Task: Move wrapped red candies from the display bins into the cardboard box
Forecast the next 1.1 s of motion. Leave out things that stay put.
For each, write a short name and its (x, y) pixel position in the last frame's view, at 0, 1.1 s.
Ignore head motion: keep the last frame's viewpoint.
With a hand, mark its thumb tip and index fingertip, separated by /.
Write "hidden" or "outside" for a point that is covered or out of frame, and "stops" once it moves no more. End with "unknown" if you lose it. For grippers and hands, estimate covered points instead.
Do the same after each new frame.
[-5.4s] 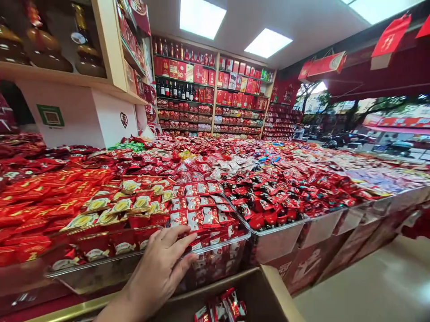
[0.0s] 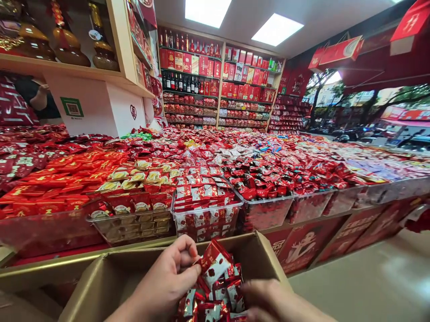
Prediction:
red and white wrapped candy: (214, 264) (205, 253)
left hand: (205, 264)/(195, 261) (204, 254)/(207, 250)
right hand: (248, 281)/(237, 267) (216, 244)/(216, 246)

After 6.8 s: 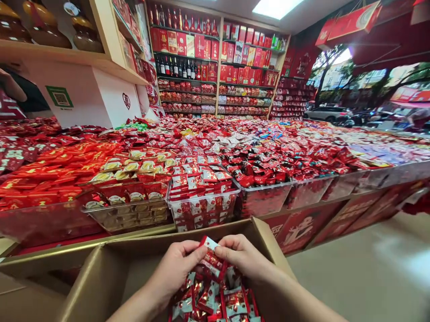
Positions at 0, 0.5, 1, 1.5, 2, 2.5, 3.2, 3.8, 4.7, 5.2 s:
red and white wrapped candy: (212, 258) (208, 247) (203, 250) (208, 249) (197, 247) (195, 167) (190, 182) (189, 185) hidden hidden
left hand: (212, 247)/(215, 258) (203, 243)/(209, 245) (210, 250)/(210, 230) (214, 253)/(221, 243) (191, 238)/(206, 239) (184, 233)/(197, 244) (192, 240)/(200, 253) (200, 252)/(202, 264) (202, 258)/(206, 268) unknown
right hand: (215, 253)/(217, 262) (214, 245)/(209, 251) (222, 238)/(216, 231) (221, 241)/(221, 245) (208, 266)/(200, 248) (197, 172)/(195, 173) (196, 190)/(190, 179) (196, 194)/(188, 178) (196, 178)/(192, 175) (190, 182)/(189, 180)

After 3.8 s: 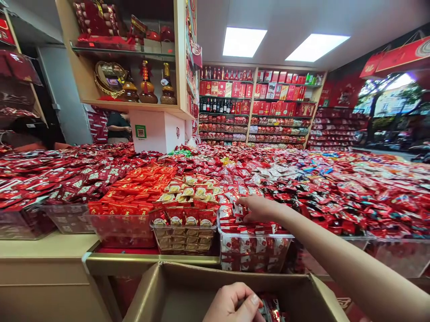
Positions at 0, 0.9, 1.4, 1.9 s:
left hand: (263, 295)/(261, 312) (261, 304)/(263, 319) unknown
right hand: (246, 223)/(237, 204) (247, 206)/(241, 202) (240, 209)/(237, 206) (242, 194)/(242, 192)

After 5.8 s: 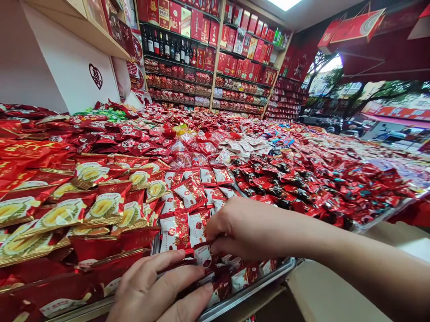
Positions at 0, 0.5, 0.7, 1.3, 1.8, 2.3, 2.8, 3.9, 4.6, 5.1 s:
red and white wrapped candy: (190, 192) (190, 192) (190, 192) (197, 210) hidden hidden hidden hidden hidden hidden
right hand: (220, 249)/(218, 255) (220, 246)/(217, 254) (221, 252)/(213, 257) (205, 203)/(200, 192) (223, 207)/(219, 201) (236, 228)/(225, 214) (250, 216)/(244, 210) (244, 220)/(240, 210) outside unknown

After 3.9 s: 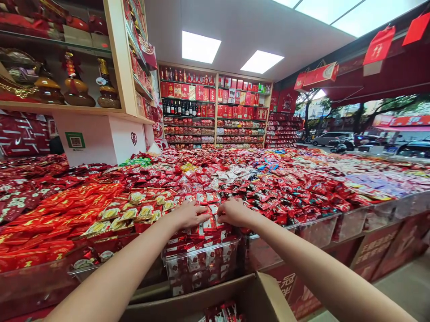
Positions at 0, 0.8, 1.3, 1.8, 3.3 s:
left hand: (204, 216)/(204, 209) (192, 211)/(199, 206) outside (178, 313)/(187, 301) outside/(205, 303)
right hand: (218, 220)/(218, 216) (222, 290)/(219, 295) unknown

